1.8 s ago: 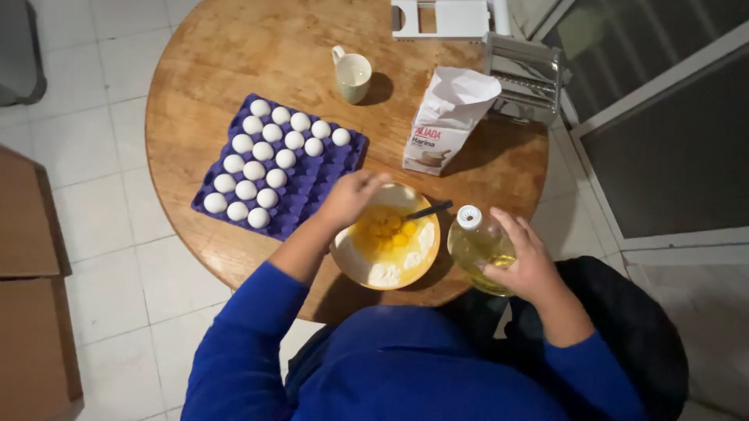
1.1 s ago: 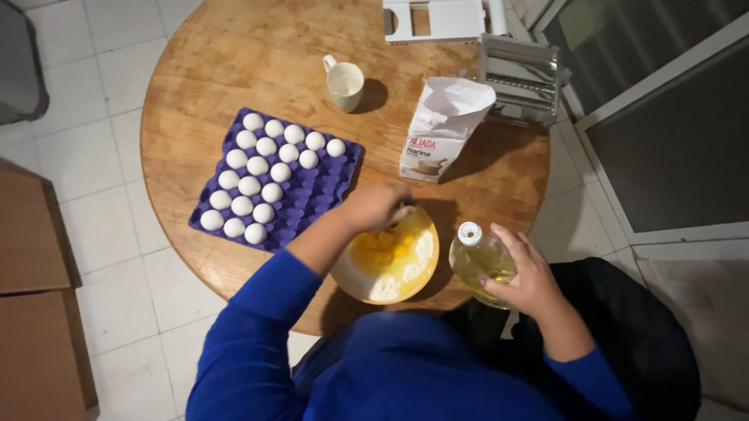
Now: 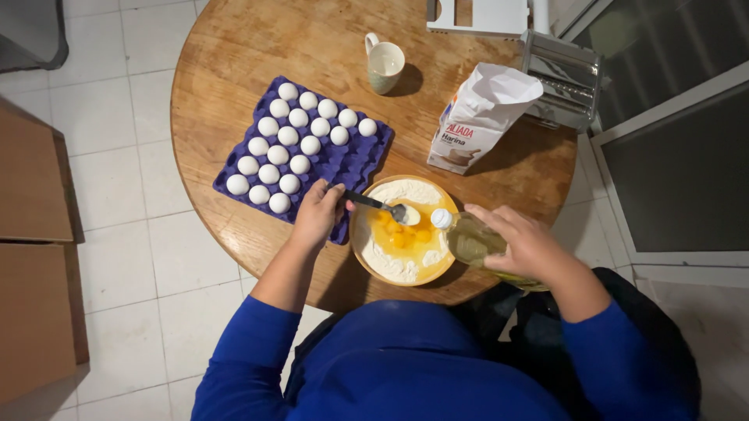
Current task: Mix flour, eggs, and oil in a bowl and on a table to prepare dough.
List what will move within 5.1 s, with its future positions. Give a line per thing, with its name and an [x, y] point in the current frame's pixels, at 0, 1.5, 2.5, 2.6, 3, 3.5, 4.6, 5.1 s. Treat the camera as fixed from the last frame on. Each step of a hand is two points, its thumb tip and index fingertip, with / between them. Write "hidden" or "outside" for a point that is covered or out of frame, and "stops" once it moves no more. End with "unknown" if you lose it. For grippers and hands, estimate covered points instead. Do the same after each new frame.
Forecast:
clear plastic oil bottle: [489, 248] [479, 238] [479, 240] [479, 239] [478, 240] [486, 234] [539, 170] [543, 167]
black-handled spoon: [382, 206] [380, 208] [382, 209] [382, 209] [381, 210] [383, 210] [393, 204] [427, 209]
left hand: [339, 184]/[339, 193] [343, 187]/[343, 198] [345, 188]/[344, 198] [346, 188]/[345, 199] [346, 188]/[346, 199] [350, 189]/[348, 200] [378, 197]/[372, 200] [425, 217]/[421, 211]
right hand: [489, 259]/[470, 206] [483, 246]/[457, 196] [485, 246]/[457, 197] [487, 246]/[458, 199] [481, 249]/[456, 201] [488, 247]/[475, 189] [525, 182]/[589, 174] [411, 232]/[426, 221]

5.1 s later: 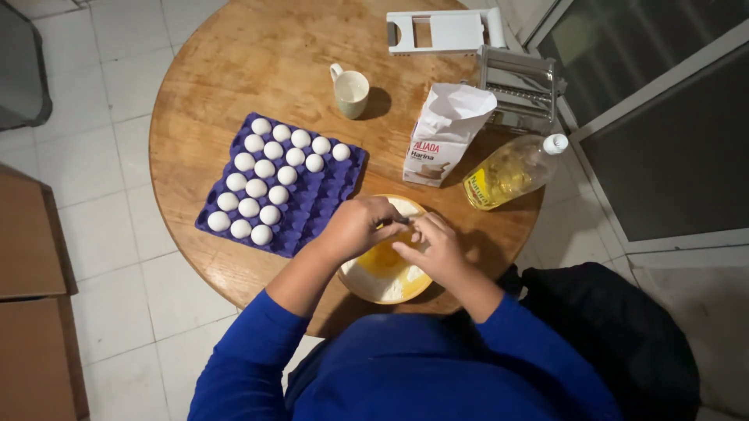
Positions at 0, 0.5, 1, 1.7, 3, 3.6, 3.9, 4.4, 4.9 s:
green bottle cap: hidden [381, 216] hidden hidden [557, 137] [551, 143] stops
black-handled spoon: [400, 220] [391, 213] [381, 218] [379, 217] [388, 246] [388, 250] [390, 254] [389, 247] [390, 247]
left hand: [401, 228]/[397, 223] [401, 222]/[392, 218] [395, 220]/[390, 212] [394, 224]/[390, 215] [390, 245]/[390, 234] [390, 246]/[391, 235] [393, 250]/[392, 239] [389, 250]/[388, 238] [336, 238]/[328, 241]
right hand: [392, 244]/[405, 232] [391, 232]/[391, 209] [386, 218]/[379, 207] [389, 224]/[375, 215] [549, 142]/[567, 131] [536, 145]/[565, 138] [540, 143]/[580, 127] [502, 167]/[551, 147] [393, 234]/[397, 232]

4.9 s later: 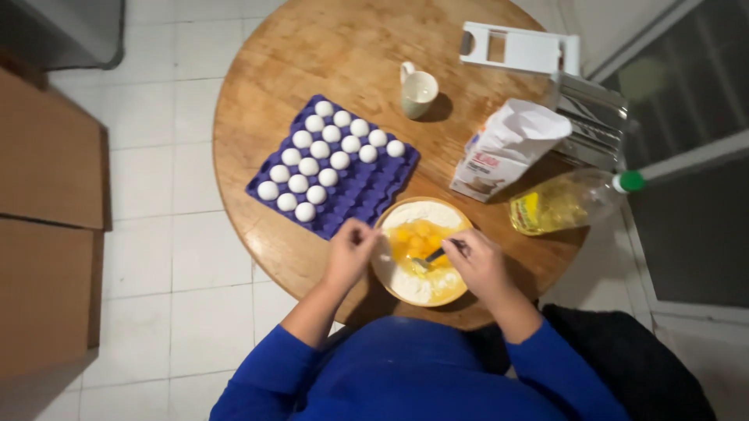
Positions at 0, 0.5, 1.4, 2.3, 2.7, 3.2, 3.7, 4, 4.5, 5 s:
black-handled spoon: [435, 255] [436, 259] [441, 256] [432, 264] [444, 261] [447, 255] [452, 253] [456, 242] [441, 265] [455, 240]
purple tray of eggs: [332, 171] [330, 170] [307, 73] [299, 78] stops
left hand: [379, 235]/[370, 237] [342, 228]/[343, 230] [288, 144]/[288, 142] [382, 272]/[372, 226] [379, 297]/[370, 227] stops
right hand: [441, 243]/[445, 242] [447, 250]/[450, 248] [457, 249]/[461, 243] [438, 270]/[445, 274] [456, 270]/[459, 269] [454, 263]/[462, 265] [463, 263]/[465, 262] [463, 252]/[472, 252] [449, 272]/[451, 272] [461, 251]/[474, 253]

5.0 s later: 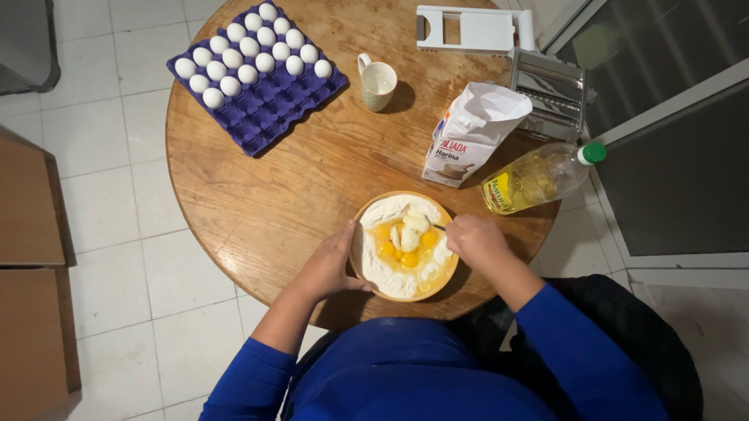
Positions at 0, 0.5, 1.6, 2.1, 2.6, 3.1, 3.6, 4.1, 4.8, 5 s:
black-handled spoon: [437, 226] [426, 253] [425, 252] [435, 238] [452, 232] [436, 251] [453, 223] [432, 214] [431, 210] [420, 210]
yellow mixing bowl: [404, 246] [404, 246] [404, 246] [404, 246] [406, 245] [406, 245] [399, 232] [392, 230] [401, 242] [399, 241]
left hand: [367, 293]/[350, 220] [368, 293]/[350, 220] [367, 293]/[350, 220] [367, 293]/[350, 220] [361, 292]/[350, 228] [359, 277]/[355, 247] [391, 284]/[371, 266] [339, 221]/[327, 210] [357, 267]/[351, 266] [344, 243]/[338, 236]
right hand: [444, 236]/[457, 236] [436, 256]/[439, 257] [438, 256]/[445, 256] [441, 244]/[450, 244] [461, 243]/[470, 241] [440, 260]/[450, 262] [459, 231]/[473, 235] [438, 222]/[449, 224] [440, 215]/[443, 211] [430, 217]/[436, 221]

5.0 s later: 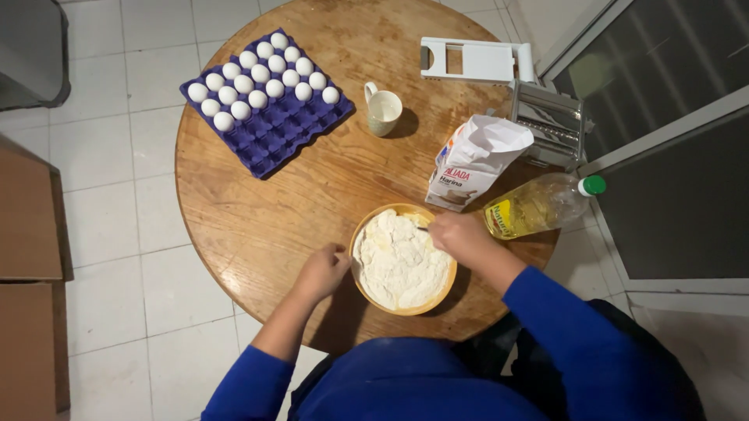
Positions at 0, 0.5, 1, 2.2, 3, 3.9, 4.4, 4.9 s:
black-handled spoon: [423, 228] [437, 244] [425, 239] [424, 248] [428, 247] [433, 254] [428, 258] [442, 274]
left hand: [348, 260]/[342, 253] [351, 268]/[346, 259] [355, 274]/[348, 264] [351, 240]/[350, 237] [348, 266]/[345, 258] [346, 266]/[342, 251] stops
right hand: [432, 235]/[439, 239] [449, 251]/[453, 248] [431, 246]/[440, 244] [428, 256]/[437, 255] [432, 251]/[438, 252] [439, 262]/[451, 264] [437, 263]/[444, 266] [443, 281]/[456, 285]

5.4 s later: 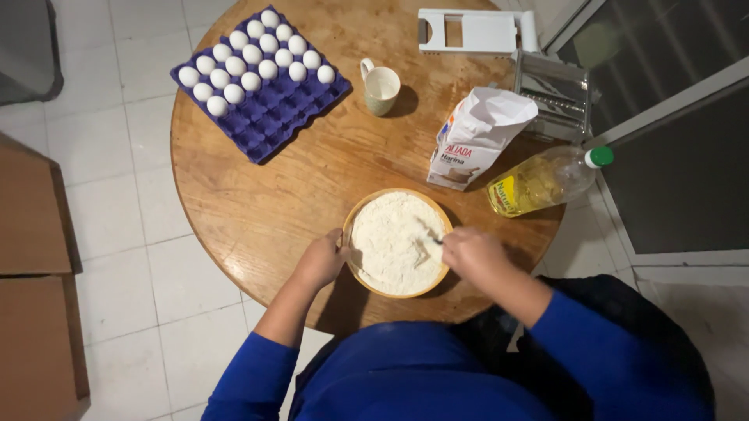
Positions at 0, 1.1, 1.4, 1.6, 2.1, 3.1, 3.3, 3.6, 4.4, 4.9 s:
black-handled spoon: [437, 240] [437, 231] [427, 254] [427, 238] [416, 254] [427, 247] [439, 233] [431, 234] [432, 221] [421, 248]
right hand: [447, 247]/[456, 248] [446, 236]/[452, 238] [430, 260]/[439, 259] [434, 243]/[443, 244] [426, 263]/[435, 262] [438, 251]/[438, 253] [447, 239]/[452, 238] [435, 241]/[441, 241] [440, 227]/[448, 227] [427, 254]/[431, 256]

